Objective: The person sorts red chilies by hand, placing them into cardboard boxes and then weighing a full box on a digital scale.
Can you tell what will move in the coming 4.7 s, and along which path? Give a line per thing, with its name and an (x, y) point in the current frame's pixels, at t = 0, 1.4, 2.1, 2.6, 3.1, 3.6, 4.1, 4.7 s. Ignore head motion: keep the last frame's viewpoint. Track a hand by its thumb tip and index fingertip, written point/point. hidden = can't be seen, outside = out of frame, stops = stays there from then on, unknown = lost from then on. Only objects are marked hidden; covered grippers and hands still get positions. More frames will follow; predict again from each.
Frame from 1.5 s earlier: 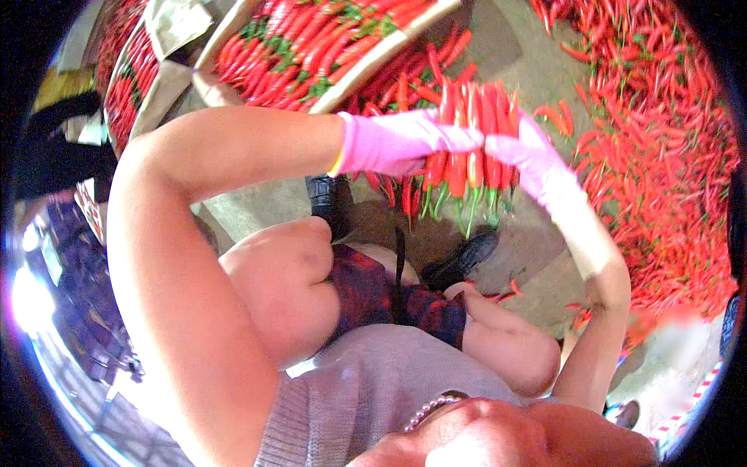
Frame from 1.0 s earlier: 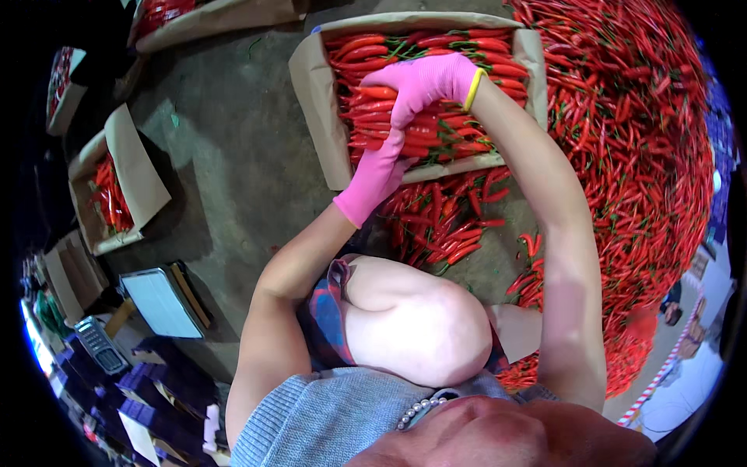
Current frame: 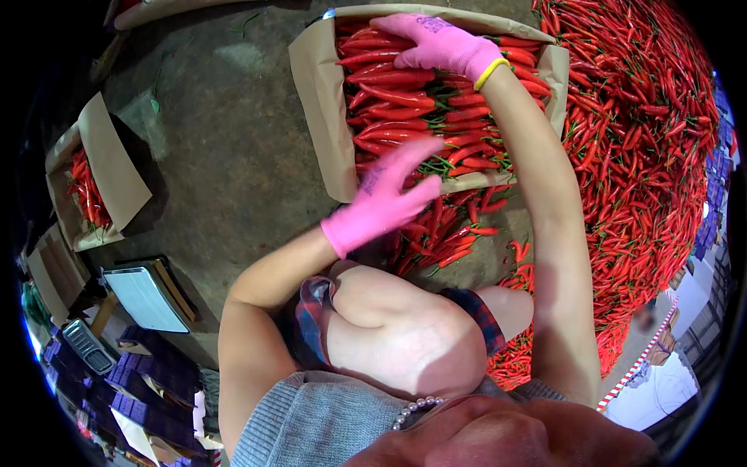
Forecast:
left hand: (436, 181)/(440, 147) (361, 39)/(358, 27) (373, 22)/(368, 9) (336, 25)/(336, 25) (363, 141)/(367, 126) (378, 177)/(380, 160) (378, 175)/(377, 163) (376, 156)/(376, 137)
right hand: (400, 59)/(377, 22) (442, 36)/(445, 30) (437, 34)/(430, 24) (391, 33)/(388, 27) (389, 85)/(383, 62) (433, 153)/(443, 139) (430, 148)/(437, 136) (434, 121)/(430, 113)

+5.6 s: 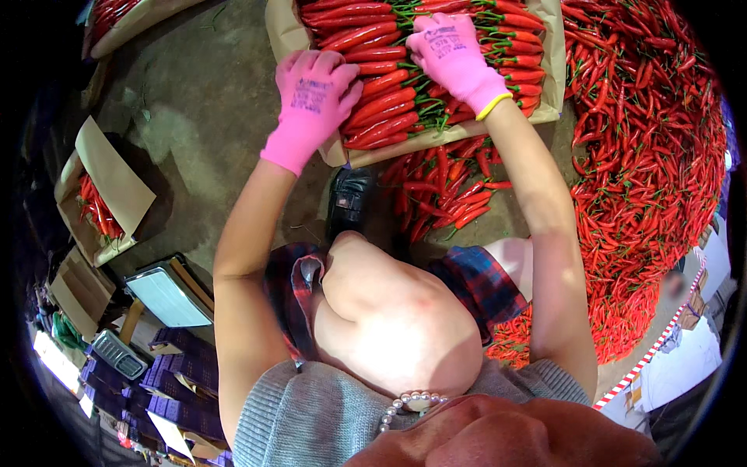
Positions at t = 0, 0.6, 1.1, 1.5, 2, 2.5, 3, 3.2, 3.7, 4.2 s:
left hand: (359, 84)/(357, 67) (305, 62)/(302, 48) (356, 83)/(354, 69) (356, 68)/(353, 53) (339, 40)/(331, 33) outside (322, 7)/(310, 1) (346, 13)/(334, 3) (334, 49)/(322, 41) (311, 51)/(305, 40)
right hand: (417, 45)/(421, 45) (434, 43)/(434, 33) (415, 62)/(414, 63) (409, 42)/(412, 31) (406, 43)/(409, 32) (395, 7)/(400, 0) outside (410, 38)/(406, 25) (400, 5)/outside (371, 9)/(376, 5)

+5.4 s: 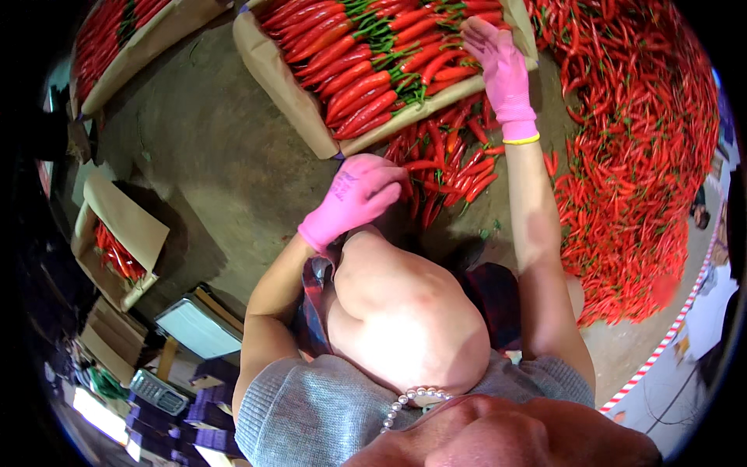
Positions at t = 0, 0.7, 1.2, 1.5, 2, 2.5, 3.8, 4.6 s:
bunch of red chilies: hidden hidden hidden hidden hidden (462, 107) (462, 124) (459, 132)
single red chili: hidden (505, 152) (505, 152) (505, 152) (505, 152) (505, 152) (535, 198) (491, 159)
left hand: (395, 188)/(401, 173) (442, 138)/(439, 105) (448, 140)/(451, 118) (446, 98)/(435, 84) (454, 106)/(443, 97) (464, 116)/(456, 111) (469, 134)/(468, 114) (469, 123)/(472, 111)
right hand: (506, 34)/(474, 20) (492, 141)/(493, 115) (501, 140)/(495, 122) (503, 117)/(497, 103) (513, 112)/(508, 105) (506, 84)/(509, 78) (511, 194)/(513, 179) (475, 157)/(474, 143)

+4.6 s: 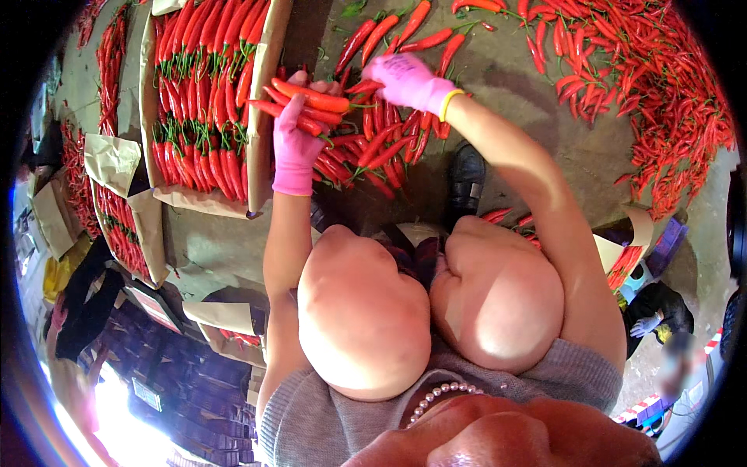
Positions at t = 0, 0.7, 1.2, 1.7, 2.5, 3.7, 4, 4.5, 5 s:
bunch of red chilies: (303, 107) (321, 149) (323, 152) (417, 86) (366, 95) (448, 155) (399, 146) (434, 124) (466, 107)
small handful of red chilies: hidden hidden (461, 117) (466, 89) (459, 126) hidden hidden hidden hidden
left hand: (294, 97)/(299, 76) (301, 134)/(318, 106) (335, 144)/(346, 127) (422, 95)/(399, 79) (382, 99)/(376, 91) (447, 146)/(443, 131) (402, 148)/(377, 126) (433, 118)/(421, 96) (469, 107)/(457, 76)
right hand: (383, 84)/(370, 73) (407, 71)/(411, 61) (476, 123)/(465, 107) (466, 103)/(475, 86) (470, 123)/(462, 113) (453, 163)/(441, 143) (406, 155)/(400, 136) (443, 119)/(432, 101) (471, 110)/(459, 96)

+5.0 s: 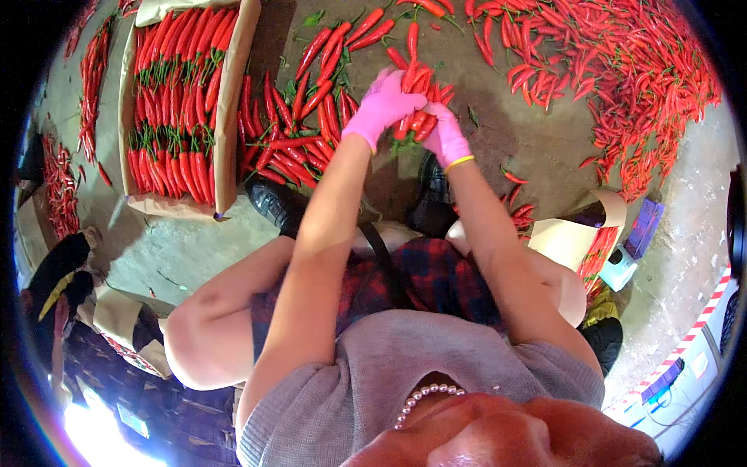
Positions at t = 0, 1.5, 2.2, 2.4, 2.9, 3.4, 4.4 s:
bunch of red chilies: (418, 103) (410, 84) (396, 162) (391, 199) (384, 206) (234, 105) (178, 101)
left hand: (419, 101)/(407, 75) (397, 83)/(397, 73) (386, 149)/(400, 158) (377, 178)/(393, 190) (377, 185)/(394, 198) (214, 102)/(227, 93) (149, 128)/(135, 118)
right hand: (422, 104)/(410, 94) (412, 70)/(404, 62) (407, 141)/(393, 151) (397, 167)/(384, 181) (386, 180)/(381, 189) (229, 91)/(223, 81) (184, 115)/(182, 108)

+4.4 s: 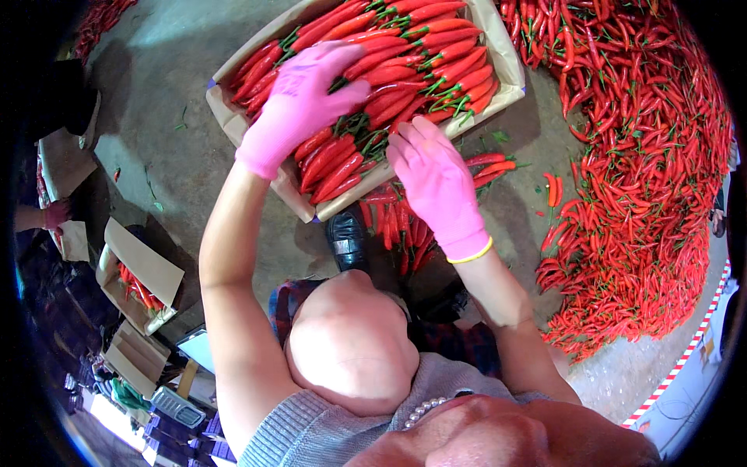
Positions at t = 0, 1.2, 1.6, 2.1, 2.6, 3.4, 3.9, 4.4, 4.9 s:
bunch of red chilies: (373, 76) (360, 67) stops
single red chili: hidden hidden (374, 131) (374, 131) (374, 131) (371, 130) (372, 138) (383, 108) hidden
left hand: (349, 76)/(344, 44) (346, 111)/(335, 111) (344, 84)/(332, 75) (320, 64)/(310, 51) (330, 65)/(319, 56) (323, 111)/(315, 101) (301, 124)/(296, 115) (355, 138)/(346, 131) (373, 194)/(379, 178)
right hand: (422, 142)/(411, 119) (387, 87)/(386, 69) (383, 88)/(392, 80) (373, 30)/(369, 25) (373, 32)/(370, 28) (385, 117)/(394, 102) (393, 138)/(395, 125) (375, 69)/(379, 61) (471, 133)/(471, 126)

